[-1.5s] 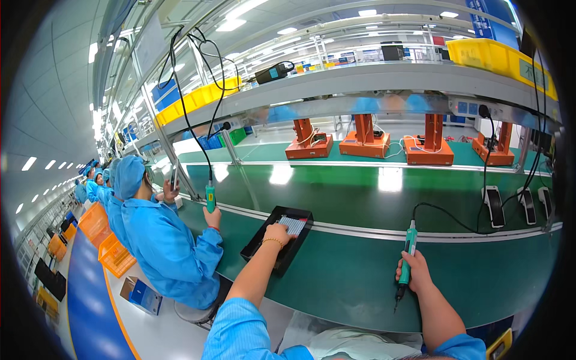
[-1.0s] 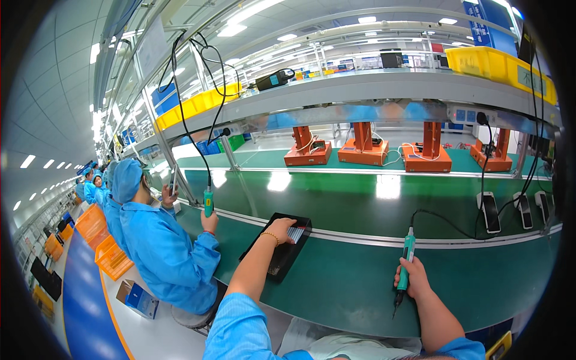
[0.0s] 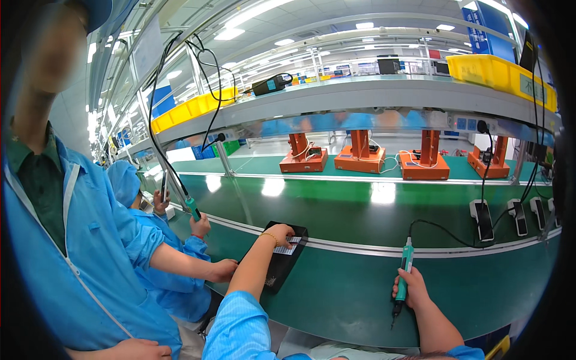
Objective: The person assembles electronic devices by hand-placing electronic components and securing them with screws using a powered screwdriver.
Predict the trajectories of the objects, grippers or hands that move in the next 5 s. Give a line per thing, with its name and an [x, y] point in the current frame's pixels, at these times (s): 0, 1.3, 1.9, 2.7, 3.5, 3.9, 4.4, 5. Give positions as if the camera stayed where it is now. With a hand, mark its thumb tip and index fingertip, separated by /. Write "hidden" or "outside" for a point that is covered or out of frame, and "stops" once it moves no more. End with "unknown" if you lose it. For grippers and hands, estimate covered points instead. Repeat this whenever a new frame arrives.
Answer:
teal electric screwdriver: [404, 273] [401, 273] [402, 274] [419, 269] [418, 269] [418, 270] [414, 269] [445, 259]
white striped label sheet: [288, 246] [274, 218] [279, 139] hidden hidden hidden hidden hidden
left hand: [289, 249]/[293, 236] [272, 210]/[269, 209] [268, 135]/[268, 133] [270, 108]/[267, 108] [260, 113]/[255, 112] [257, 114]/[250, 114] [259, 122]/[253, 121] [387, 236]/[378, 219]
right hand: [401, 271]/[403, 272] [397, 270]/[399, 271] [397, 272]/[399, 273] [418, 269]/[416, 267] [417, 269]/[415, 267] [417, 270]/[416, 269] [411, 266]/[411, 267] [445, 250]/[443, 255]

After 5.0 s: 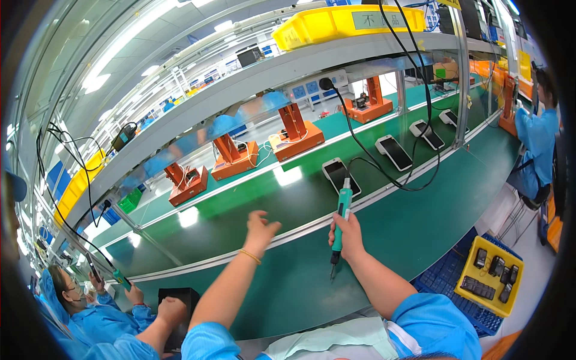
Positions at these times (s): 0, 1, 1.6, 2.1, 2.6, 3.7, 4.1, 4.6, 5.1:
teal electric screwdriver: [341, 220] [382, 193] [376, 197] [373, 198] [375, 201] [369, 200] stops
white handheld terminal with black screen: [341, 178] [335, 185] [326, 273] stops
left hand: [277, 225]/[262, 214] [332, 190]/[333, 192] [324, 280]/[326, 276] [237, 292]/[234, 288] [223, 292]/[220, 292] [250, 287]/[251, 284] [283, 273]/[287, 268] [290, 263]/[296, 252] [288, 265]/[295, 267]
right hand: [335, 214]/[337, 218] [382, 180]/[378, 184] [374, 184]/[369, 188] [371, 189]/[366, 192] [372, 190]/[368, 193] [369, 193]/[362, 196] [366, 195]/[360, 199] unknown

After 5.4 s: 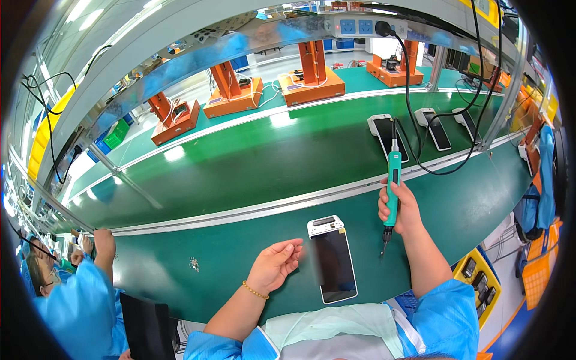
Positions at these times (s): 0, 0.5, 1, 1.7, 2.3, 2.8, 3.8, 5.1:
teal electric screwdriver: [392, 189] [392, 189] [392, 189] [391, 189] [394, 188] [394, 191] [384, 179] [394, 174]
left hand: [289, 245]/[299, 242] [294, 251]/[301, 245] [295, 252]/[299, 248] [302, 267]/[308, 262] [301, 266]/[302, 262] [307, 261]/[311, 259] [319, 256]/[324, 268] [325, 256]/[322, 249]

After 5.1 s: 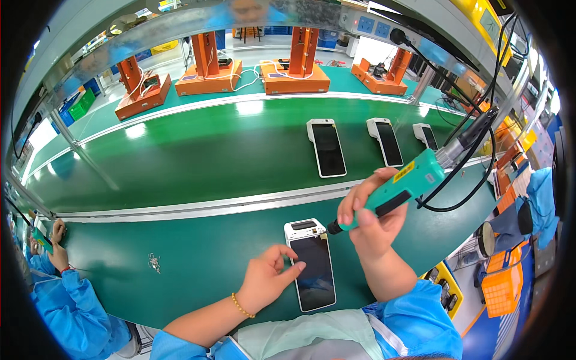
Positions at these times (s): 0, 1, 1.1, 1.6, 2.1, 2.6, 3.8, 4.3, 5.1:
teal electric screwdriver: [396, 191] [377, 217] [376, 217] [372, 224] [370, 220] [415, 245] [433, 262] [424, 264] [415, 260]
right hand: [365, 214]/[379, 170] [353, 259]/[350, 202] [352, 261]/[350, 203] [332, 256]/[344, 209] [339, 252]/[342, 206] [392, 292]/[386, 230] [409, 308]/[406, 249] [399, 310]/[400, 254] [392, 303]/[391, 244]

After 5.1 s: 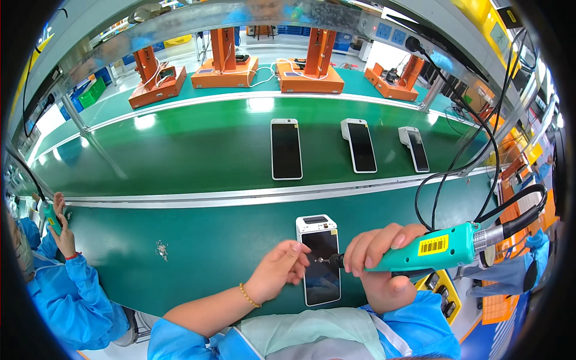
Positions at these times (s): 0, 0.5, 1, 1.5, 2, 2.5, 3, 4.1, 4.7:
teal electric screwdriver: [423, 252] [386, 213] [384, 221] [381, 226] [375, 226] [421, 244] [436, 262] [453, 269] [447, 274]
left hand: [300, 246]/[308, 252] [309, 249]/[303, 222] [310, 249]/[305, 223] [310, 249]/[305, 222] [312, 253]/[306, 223] [273, 265]/[272, 246] [159, 243]/[156, 237] [313, 270]/[318, 271] [318, 270]/[325, 276]
right hand: [401, 291]/[402, 236] [361, 244]/[366, 198] [357, 254]/[362, 204] [357, 260]/[358, 213] [338, 258]/[346, 214] [399, 289]/[405, 227] [410, 289]/[420, 238] [433, 304]/[437, 258] [416, 312]/[430, 265]

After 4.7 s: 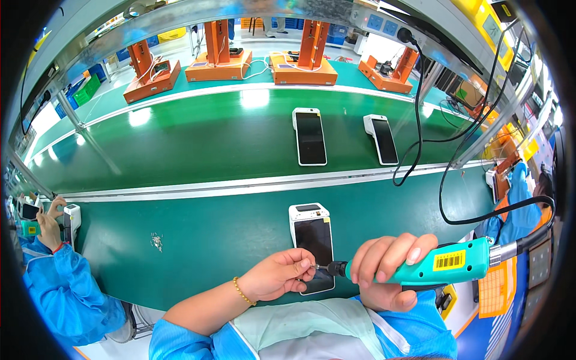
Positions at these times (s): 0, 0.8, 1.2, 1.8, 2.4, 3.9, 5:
teal electric screwdriver: [434, 265] [428, 266] [428, 226] [400, 208] [394, 212] [484, 270] [443, 252]
white handheld terminal with black screen: [313, 249] [313, 249] [313, 249] [313, 249] [313, 249] [414, 228] [430, 226]
white handheld terminal with black screen: [383, 139] [383, 139] [383, 139] [383, 139] [383, 139] [383, 139] [304, 272]
left hand: [305, 260]/[312, 266] [307, 259]/[315, 266] [295, 237]/[292, 219] [309, 232]/[308, 211] [310, 236]/[310, 212] [396, 237]/[386, 203] [290, 271]/[290, 259]
right hand: [401, 304]/[416, 255] [389, 305]/[406, 257] [395, 255]/[406, 209] [361, 235]/[377, 195] [354, 233]/[368, 203] [468, 288]/[474, 259] [425, 271]/[434, 230]

